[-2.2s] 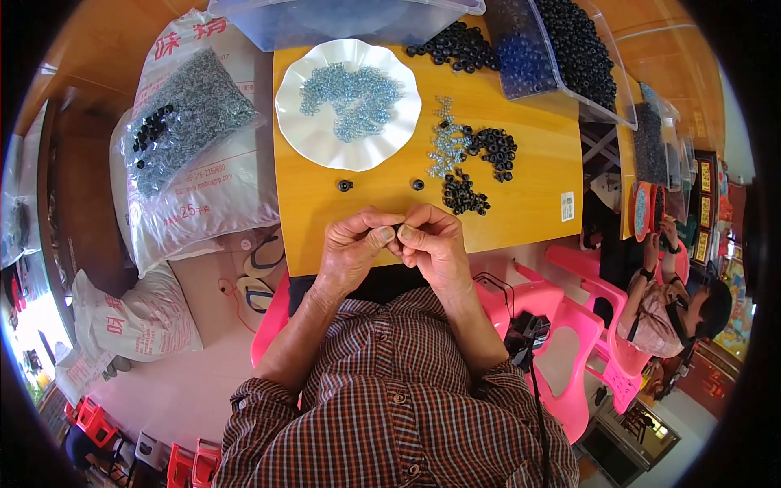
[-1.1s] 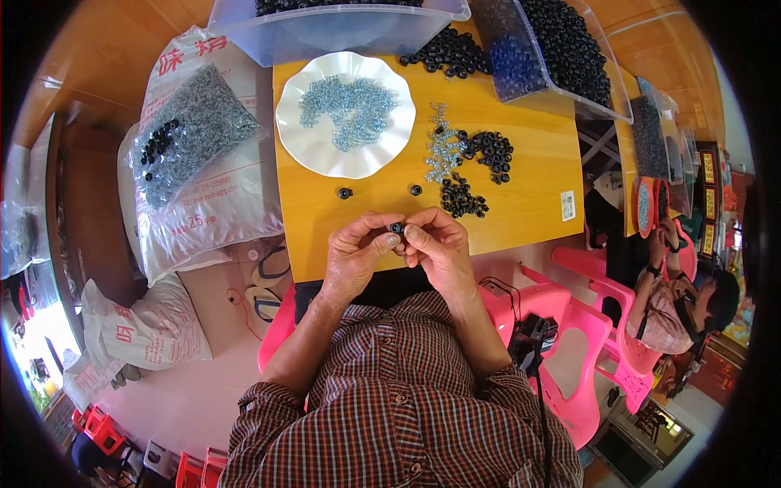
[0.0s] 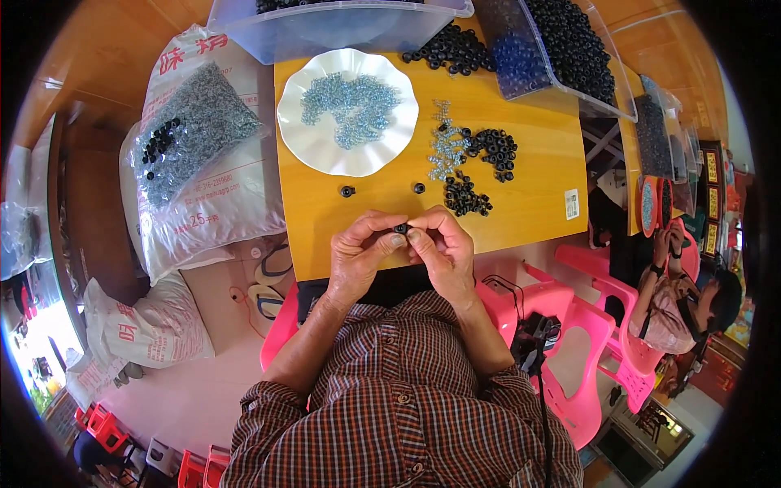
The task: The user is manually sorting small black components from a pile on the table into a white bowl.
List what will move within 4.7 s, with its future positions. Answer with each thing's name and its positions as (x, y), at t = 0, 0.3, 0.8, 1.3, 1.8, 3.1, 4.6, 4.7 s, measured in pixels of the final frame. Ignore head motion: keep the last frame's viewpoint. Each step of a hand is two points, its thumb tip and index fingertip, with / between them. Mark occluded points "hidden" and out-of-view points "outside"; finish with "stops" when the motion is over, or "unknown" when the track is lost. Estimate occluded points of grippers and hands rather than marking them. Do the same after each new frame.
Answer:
black plastic wheel: (402, 228) (403, 227) (403, 230) (403, 231) (404, 230) hidden (348, 206) (348, 206)
black plastic wheel: (419, 188) (419, 188) (419, 188) (419, 188) (419, 188) (419, 188) (444, 213) (443, 212)
left hand: (398, 239)/(401, 220) (400, 240)/(401, 220) (401, 241)/(402, 223) (401, 241)/(401, 224) (395, 238)/(399, 222) (362, 211)/(360, 198) (428, 224)/(437, 205) (427, 223)/(436, 204)
right hand: (415, 230)/(416, 228) (416, 231)/(416, 229) (416, 232)/(419, 226) (415, 231)/(417, 228) (416, 229)/(417, 229) (426, 231)/(429, 223) (454, 222)/(452, 215) (454, 222)/(452, 215)

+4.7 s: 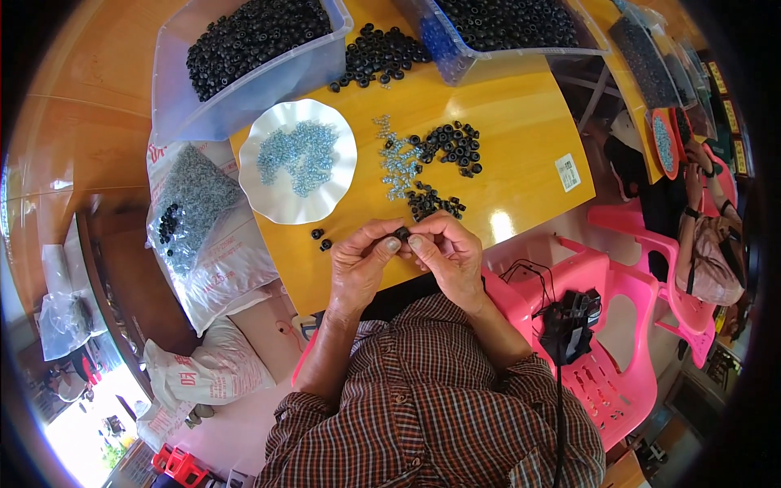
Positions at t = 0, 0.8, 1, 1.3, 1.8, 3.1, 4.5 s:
black plastic wheel: (402, 233) (395, 231) (399, 240) (390, 244) (356, 250) (354, 253) (362, 251)
left hand: (395, 244)/(398, 224) (380, 237)/(395, 224) (389, 248)/(393, 231) (380, 251)/(386, 233) (352, 257)/(354, 239) stops
right hand: (417, 239)/(414, 232) (419, 239)/(414, 226) (413, 240)/(409, 229) (402, 244)/(401, 239) (374, 225)/(365, 216) (363, 191)/(339, 181) (380, 255)/(380, 244)

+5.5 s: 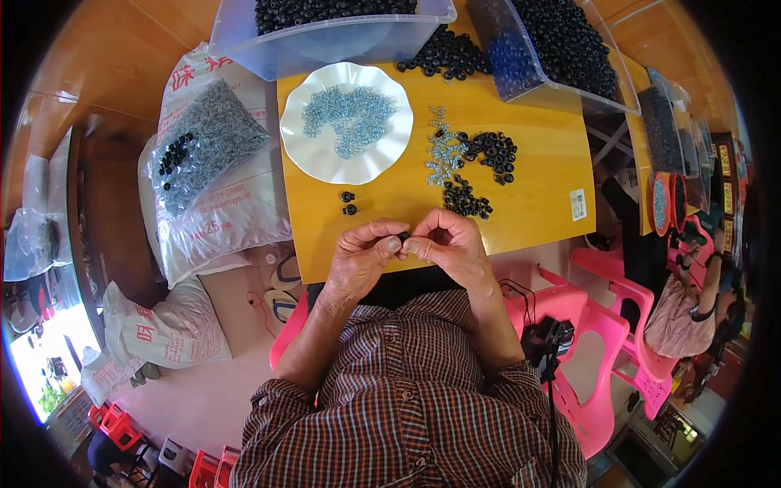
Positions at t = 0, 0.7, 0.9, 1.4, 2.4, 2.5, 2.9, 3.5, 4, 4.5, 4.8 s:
black plastic wheel: (403, 238) (400, 234) (403, 236) (401, 239) (397, 233) (396, 234) (399, 232) (404, 233) (417, 230) (424, 231) (425, 232)
small black cap: (489, 209) (489, 209) (489, 209) (489, 209) (493, 208) (492, 210) (452, 229) (414, 236) (425, 235) (433, 234) (433, 234)
left hand: (393, 243)/(399, 226) (386, 240)/(396, 222) (390, 241)/(400, 225) (392, 243)/(400, 229) (387, 237)/(396, 225) (386, 236)/(396, 224) (387, 236)/(397, 222) (390, 235)/(403, 220) (403, 233)/(415, 217) (409, 234)/(423, 218) (410, 235)/(425, 219)
right hand: (410, 246)/(416, 241) (414, 239)/(415, 241) (415, 239)/(418, 242) (418, 250)/(425, 251) (494, 217)/(499, 209) (493, 219)/(496, 211) (457, 236)/(459, 225) (424, 242)/(423, 233) (433, 238)/(433, 231) (442, 235)/(438, 229) (442, 236)/(439, 229)

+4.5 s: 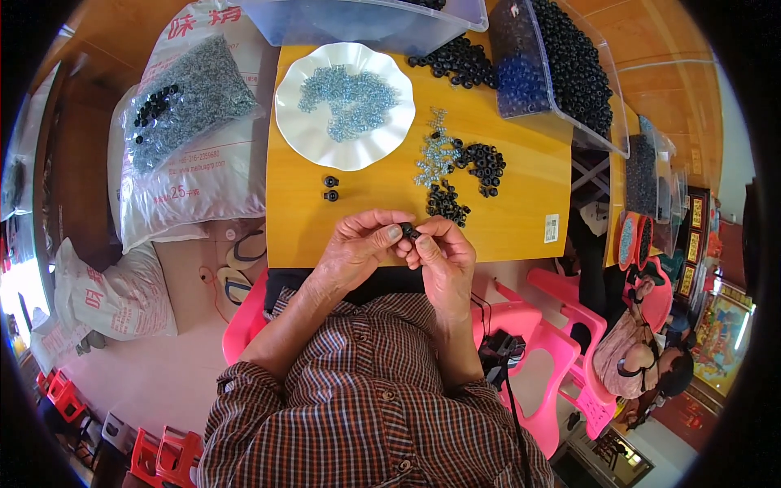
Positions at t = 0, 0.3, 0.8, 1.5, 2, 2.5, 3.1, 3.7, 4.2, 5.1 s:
black plastic wheel: (406, 229) (407, 231) (407, 231) (408, 235) (410, 238) (409, 243) (408, 244) (414, 242) (403, 241) (334, 216)
left hand: (391, 230)/(408, 217) (392, 231)/(409, 217) (395, 236)/(408, 219) (398, 238)/(410, 224) (403, 248)/(412, 226) (403, 250)/(413, 233) (404, 252)/(411, 234) (409, 254)/(416, 234) (402, 253)/(408, 231) (336, 224)/(333, 211)
right hand: (423, 237)/(419, 230) (424, 237)/(420, 230) (424, 236)/(421, 231) (421, 239)/(420, 238) (424, 243)/(424, 240) (427, 244)/(424, 249) (422, 244)/(421, 252) (433, 239)/(426, 247) (418, 242)/(413, 242) (388, 252)/(387, 251)

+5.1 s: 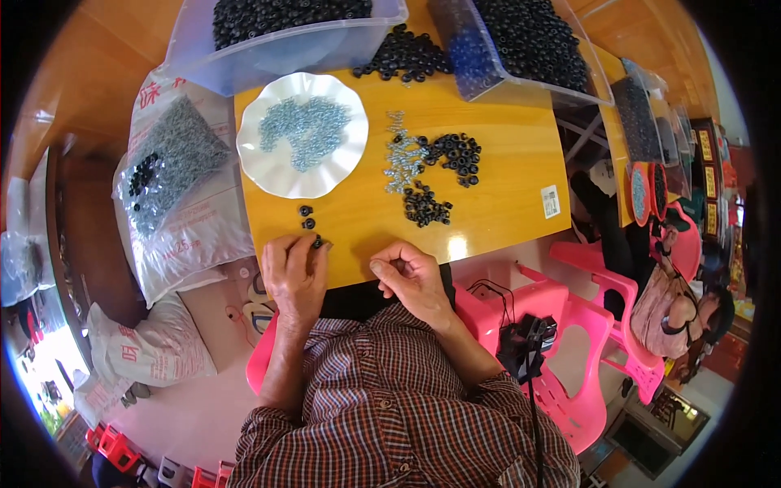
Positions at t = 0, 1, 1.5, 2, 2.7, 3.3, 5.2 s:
black plastic wheel: hidden (466, 182) (451, 197) (403, 236) (384, 250) (375, 249) (352, 240)
left hand: (322, 249)/(314, 238) (315, 249)/(305, 236) (323, 251)/(317, 239) (383, 252)/(387, 238) (372, 256)/(379, 239) (363, 251)/(368, 237) (341, 243)/(352, 233)
right hand: (376, 265)/(376, 264) (474, 192)/(477, 177) (452, 208)/(458, 192) (407, 248)/(408, 228) (393, 259)/(399, 231) (384, 257)/(389, 234) (362, 181)/(353, 171)

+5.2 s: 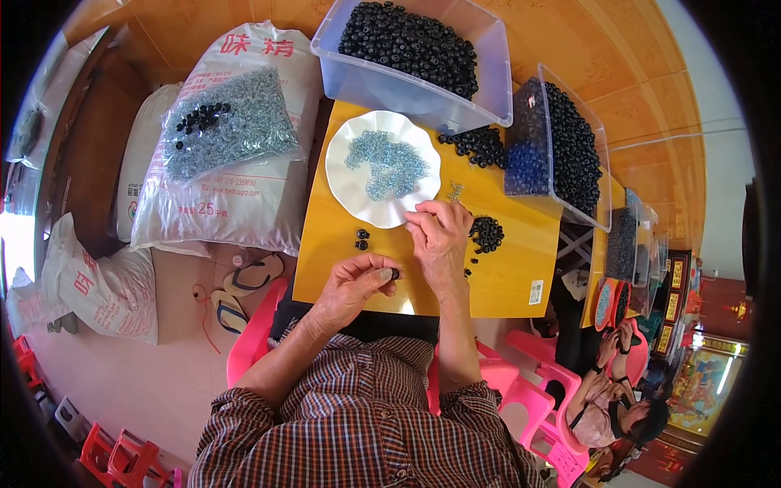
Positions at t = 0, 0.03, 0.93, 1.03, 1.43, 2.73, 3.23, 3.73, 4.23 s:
small silver metal insert: hidden hidden (414, 254) (411, 261) (402, 269) hidden hidden hidden hidden
right hand: (414, 228)/(413, 217) (414, 227)/(414, 218) (422, 256)/(419, 253) (420, 263)/(417, 260) (409, 276)/(410, 272) (408, 281)/(410, 277) (410, 285)/(411, 280) (411, 298)/(413, 290) (455, 292)/(462, 290)

